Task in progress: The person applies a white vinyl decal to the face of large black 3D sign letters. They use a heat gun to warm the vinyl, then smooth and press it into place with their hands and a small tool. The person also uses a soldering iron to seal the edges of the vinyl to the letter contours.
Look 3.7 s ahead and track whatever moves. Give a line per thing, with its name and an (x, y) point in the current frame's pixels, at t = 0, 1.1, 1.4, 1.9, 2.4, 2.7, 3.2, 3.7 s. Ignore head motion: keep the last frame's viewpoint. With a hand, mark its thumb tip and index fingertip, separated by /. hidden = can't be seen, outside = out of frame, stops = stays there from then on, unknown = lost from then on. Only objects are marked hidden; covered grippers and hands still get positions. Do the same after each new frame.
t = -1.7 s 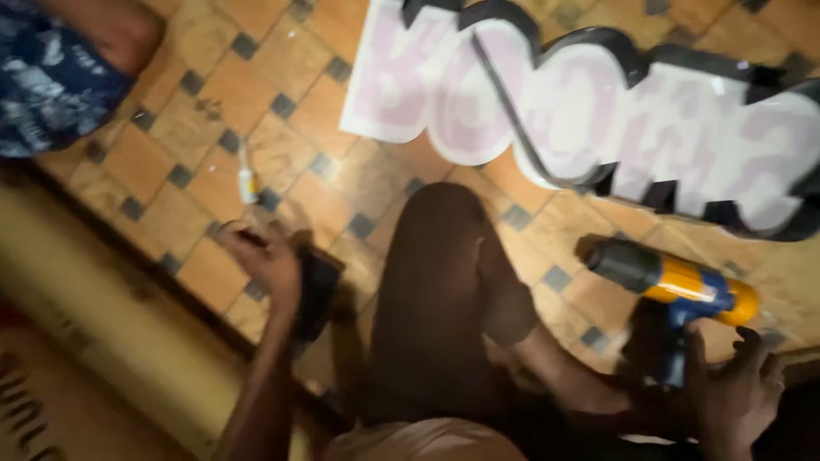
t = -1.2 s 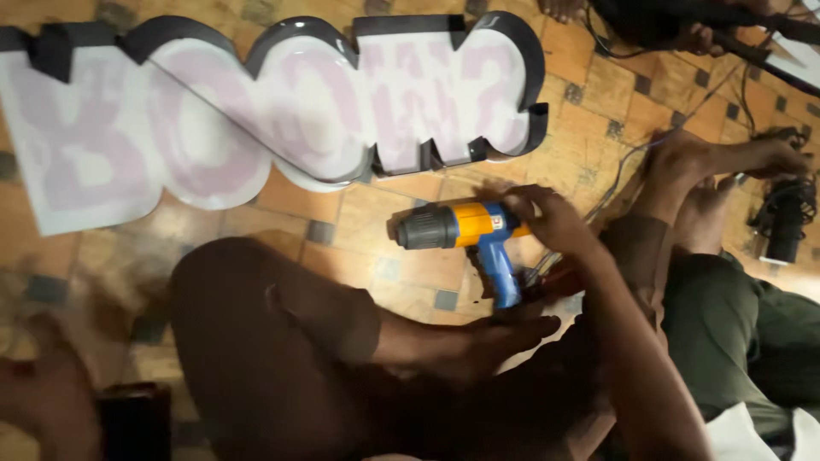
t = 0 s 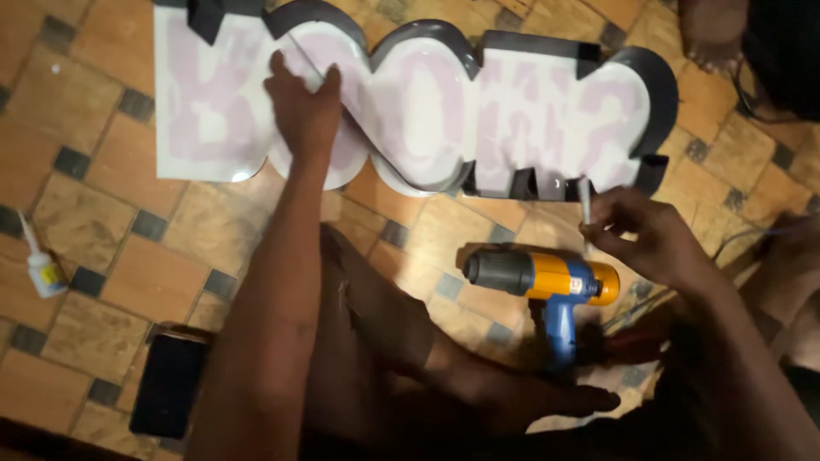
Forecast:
thin silver pen: (586, 211) (479, 230) (498, 196) (516, 168) (501, 163) (486, 128) (486, 116) (487, 105)
black flexible edging strip: (348, 122) (430, 175) (464, 171) (483, 168) (452, 149) (445, 125) (444, 107) (432, 96)
left hand: (342, 70)/(283, 43) (415, 118)/(390, 67) (451, 111)/(428, 58) (473, 108)/(468, 68) (448, 105)/(437, 47) (440, 75)/(430, 42) (435, 54)/(429, 38) (430, 39)/(421, 27)
right hand: (585, 235)/(588, 201) (463, 218)/(459, 209) (486, 192)/(484, 187) (500, 167)/(493, 158) (482, 164)/(470, 152) (474, 133)/(460, 124) (488, 131)/(474, 114) (462, 109)/(451, 96)

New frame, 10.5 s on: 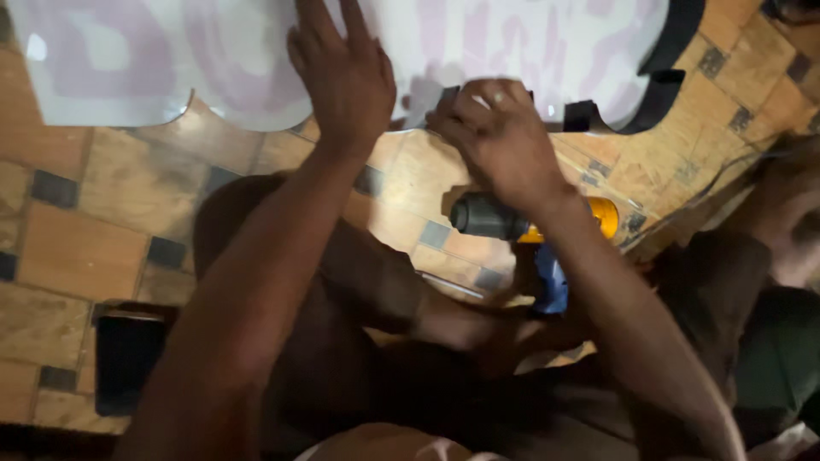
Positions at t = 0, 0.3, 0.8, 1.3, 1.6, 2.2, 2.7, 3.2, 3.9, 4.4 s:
small white glue bottle with long nozzle: hidden hidden hidden hidden hidden outside outside (391, 261) (467, 72) (456, 54)
thin silver pen: (452, 284) (452, 284) (452, 284) (449, 295) (438, 307) stops
black flexible edging strip: (395, 120) (401, 104) (403, 117) (364, 123) (333, 122) (294, 60) (294, 60) (294, 60) (287, 49) (289, 60)
left hand: (376, 42)/outside (384, 41)/outside (382, 38)/outside (345, 55)/outside (313, 45)/outside (30, 357)/outside outside (393, 274)/(373, 237) (306, 83)/outside (313, 99)/outside
right hand: (456, 142)/(435, 121) (455, 129)/(441, 128) (438, 173)/(433, 159) (464, 313)/(450, 277) outside outside (537, 345)/(530, 347) (382, 280)/(409, 230) (474, 92)/(461, 53) (493, 69)/(443, 47)

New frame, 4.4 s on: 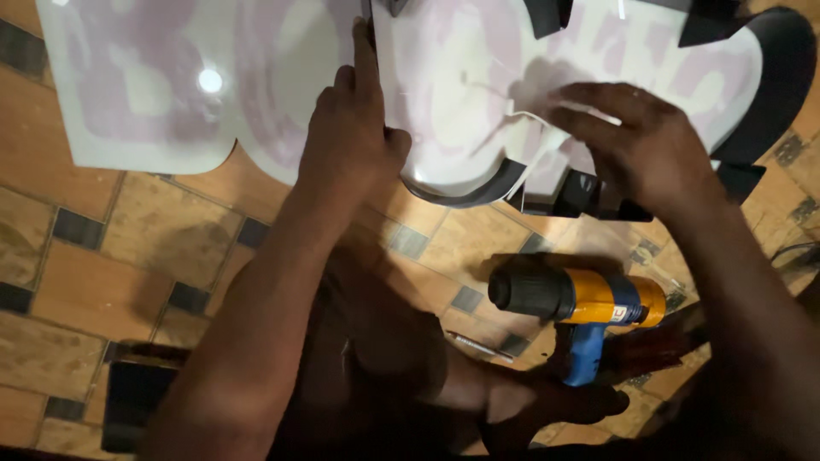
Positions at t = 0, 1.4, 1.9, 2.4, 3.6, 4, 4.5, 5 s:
small white glue bottle with long nozzle: (564, 122) (575, 102) (563, 103) (532, 127) (486, 139) (488, 151) (472, 144) (467, 142)
black flexible edging strip: (381, 96) (364, 104) (370, 94) (381, 89) (395, 74) (386, 81) (378, 81) (375, 86)
left hand: (395, 135)/(356, 24) (371, 105)/(343, 25) (379, 111)/(343, 24) (392, 112)/(352, 16) (401, 105)/(366, 14) (399, 115)/(357, 11) (390, 118)/(355, 14) (392, 118)/(353, 8)
right hand: (593, 135)/(550, 111) (593, 109)/(563, 79) (588, 111)/(551, 84) (587, 143)/(544, 113) (534, 151)/(485, 122) (540, 168)/(488, 132) (529, 163)/(475, 129) (523, 179)/(470, 129)

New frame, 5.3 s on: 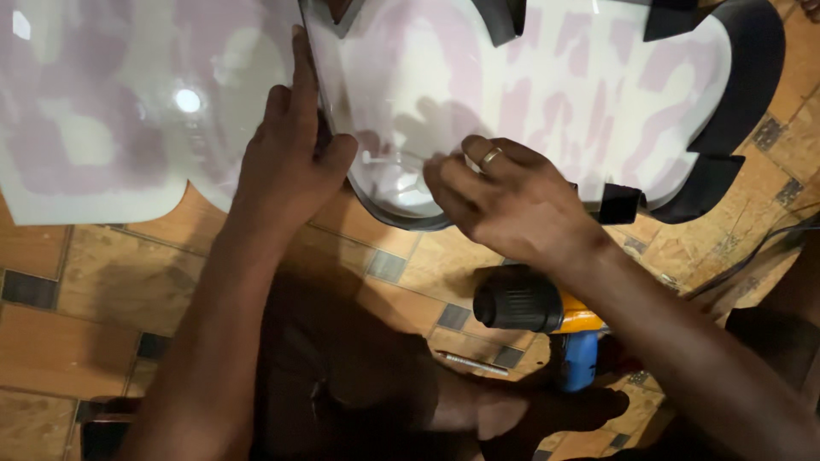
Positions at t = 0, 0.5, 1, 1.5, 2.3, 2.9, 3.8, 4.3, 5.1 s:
small white glue bottle with long nozzle: (433, 166) (502, 167) (571, 297) (692, 257) (685, 260) stops
black flexible edging strip: (324, 109) (333, 113) (338, 97) (315, 86) (341, 75) (346, 105) (340, 103) (330, 104) (389, 160)
left hand: (347, 143)/(292, 33) (346, 138)/(299, 31) (355, 127)/(304, 24) (335, 121)/(286, 15) (361, 109)/(308, 14) (371, 112)/(315, 15) (367, 113)/(311, 9) (364, 117)/(282, 27) (350, 113)/(308, 64)
right hand: (482, 190)/(433, 157) (563, 184)/(505, 149) (579, 307)/(605, 279) (673, 261)/(703, 251) outside/(567, 435) (388, 270)/(407, 214) (378, 261)/(400, 209) (377, 265)/(397, 210) (411, 273)/(410, 217)

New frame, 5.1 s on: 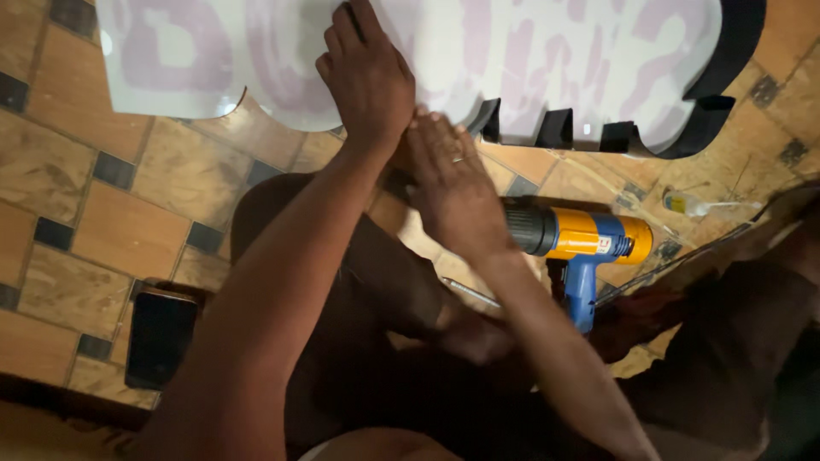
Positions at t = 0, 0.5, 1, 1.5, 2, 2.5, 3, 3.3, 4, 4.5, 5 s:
black flexible edging strip: (413, 77) (419, 87) (416, 86) (420, 103) (415, 83) (408, 69) (382, 21) (375, 13) (368, 5) (353, 47) (344, 28)
left hand: (383, 45)/outside (390, 43)/outside (399, 37)/outside (396, 37)/outside (398, 39)/outside (398, 39)/outside (400, 40)/outside (390, 41)/outside (396, 37)/outside (431, 146)/(431, 122) (420, 145)/(429, 116)
right hand: (426, 181)/(427, 121) (452, 107)/(460, 67) (463, 144)/(458, 130) (459, 144)/(451, 114) (449, 51)/(472, 15) (440, 52)/(468, 14) (502, 61)/(525, 8) (589, 129)/(612, 67) (549, 257)/(550, 201) (585, 350)/(605, 312) (614, 374)/(637, 338)

